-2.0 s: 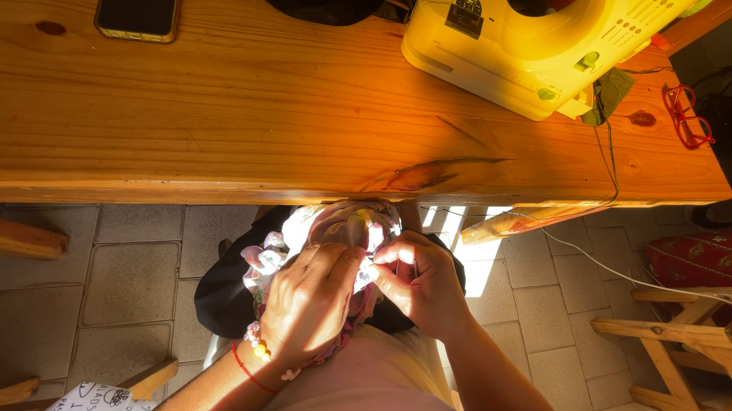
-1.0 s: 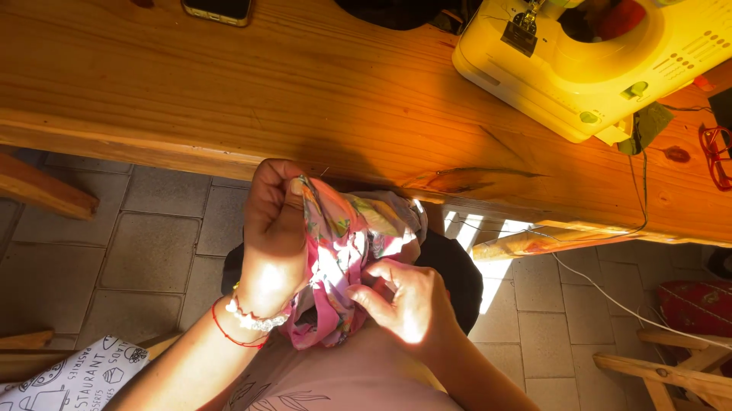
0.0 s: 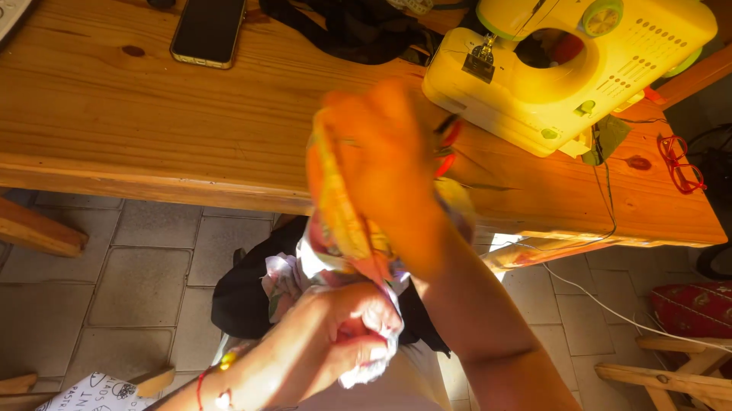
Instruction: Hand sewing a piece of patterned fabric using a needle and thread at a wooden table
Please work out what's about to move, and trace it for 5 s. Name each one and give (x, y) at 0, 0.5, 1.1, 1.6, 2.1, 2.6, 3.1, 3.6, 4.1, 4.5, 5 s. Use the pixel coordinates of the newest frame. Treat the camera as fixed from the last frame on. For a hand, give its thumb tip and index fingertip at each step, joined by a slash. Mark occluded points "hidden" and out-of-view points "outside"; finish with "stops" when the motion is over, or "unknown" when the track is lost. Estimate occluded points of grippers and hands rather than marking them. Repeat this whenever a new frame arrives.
pink floral patterned fabric: (349, 234) (320, 221) (321, 226) (312, 235) (314, 238) stops
scissors with red and black handles: (444, 145) (412, 232) (385, 309) hidden hidden hidden (445, 298) stops
left hand: (385, 348)/(387, 337) (346, 257)/(343, 241) (350, 263)/(356, 239) (340, 261)/(337, 270) (347, 260)/(349, 261) (345, 261)/(348, 261) (344, 263)/(346, 260) (345, 266)/(349, 264) (347, 266)/(350, 265) stops
right hand: (341, 135)/(320, 118) (358, 257)/(358, 241) (356, 260)/(365, 274) (365, 262)/(363, 265) (361, 271)/(361, 270) (365, 262)/(373, 228) (375, 274)/(369, 270) (376, 272)/(371, 273) (378, 275)/(372, 275) (375, 277)/(368, 261) (375, 274)/(368, 268)

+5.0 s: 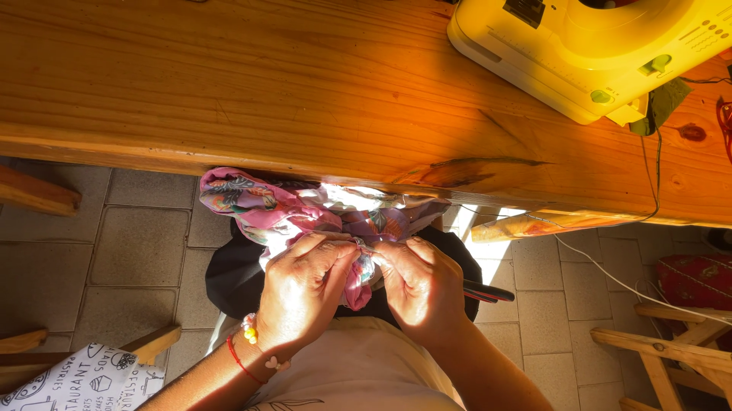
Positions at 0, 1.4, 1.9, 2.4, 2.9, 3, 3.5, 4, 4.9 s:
scissors with red and black handles: (467, 289) hidden hidden hidden (473, 293) (470, 293) (470, 295) (460, 296) (457, 301)
left hand: (349, 251)/(357, 250) (347, 255)/(349, 301) (362, 252)/(353, 256) (354, 252)/(361, 256) (353, 257)/(359, 249) (353, 257)/(358, 246) (351, 256)/(357, 252) stops
right hand: (383, 255)/(375, 248) (367, 254)/(368, 259) (377, 252)/(375, 261) (376, 254)/(384, 233) (389, 258)/(385, 257) (385, 260)/(381, 257) (381, 261)/(381, 246) (387, 267)/(373, 242) (379, 263)/(374, 259)

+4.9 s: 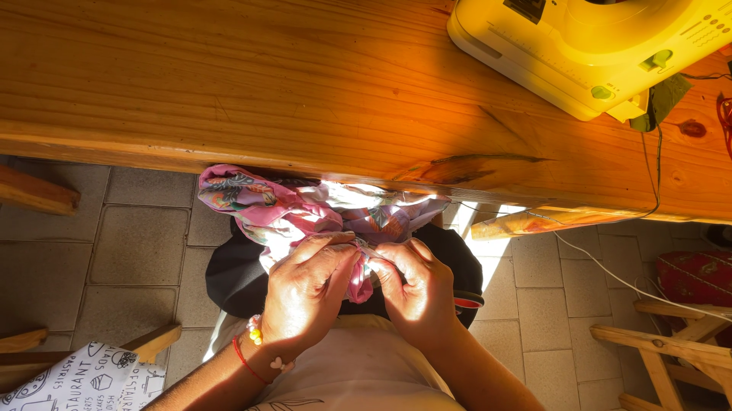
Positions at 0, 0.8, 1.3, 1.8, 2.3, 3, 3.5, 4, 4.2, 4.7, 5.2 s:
scissors with red and black handles: (457, 298) (457, 299) (450, 286) (442, 272) (435, 258) (463, 308) (462, 300) (462, 303) (462, 303) (465, 296) hidden
left hand: (350, 255)/(357, 251) (349, 258)/(358, 253) (350, 256)/(360, 263) (343, 261)/(349, 254) (343, 255)/(347, 257) (346, 249)/(354, 252) (351, 254)/(355, 251) (352, 254)/(356, 251) (353, 255)/(356, 251) (350, 257)/(357, 256) (347, 261)/(353, 271)
right hand: (379, 260)/(374, 256) (381, 262)/(375, 249) (374, 251)/(369, 235) (373, 250)/(365, 253) (371, 260)/(362, 262) (385, 259)/(399, 203) (383, 257)/(378, 256) (385, 261)/(378, 257) (387, 262)/(377, 255) (394, 244)/(385, 226) (382, 248)/(380, 252)

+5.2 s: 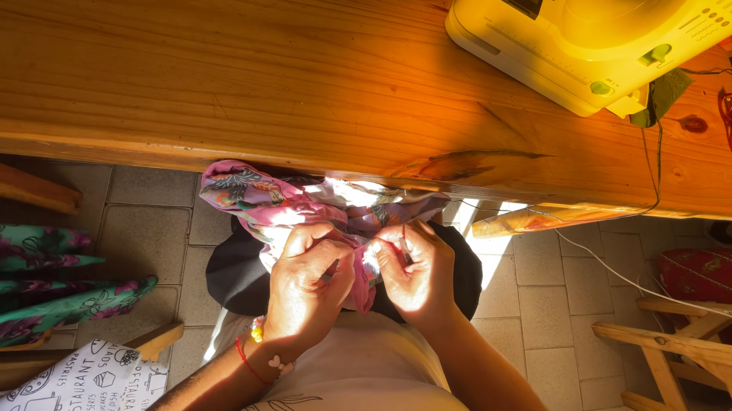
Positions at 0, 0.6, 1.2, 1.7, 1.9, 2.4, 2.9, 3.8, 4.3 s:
left hand: (346, 258)/(351, 268) (348, 248)/(350, 265) (353, 258)/(358, 249) (354, 262)/(357, 250) (354, 265)/(356, 249) (352, 262)/(357, 249) (353, 264)/(356, 251) (352, 263)/(357, 254) (350, 264)/(356, 267)
right hand: (380, 245)/(378, 249) (381, 251)/(377, 259) (382, 262)/(378, 256) (380, 262)/(376, 260) (380, 261)/(377, 261) (378, 265)/(373, 252) (377, 268)/(375, 255) (378, 263)/(371, 261) (383, 246)/(380, 237)

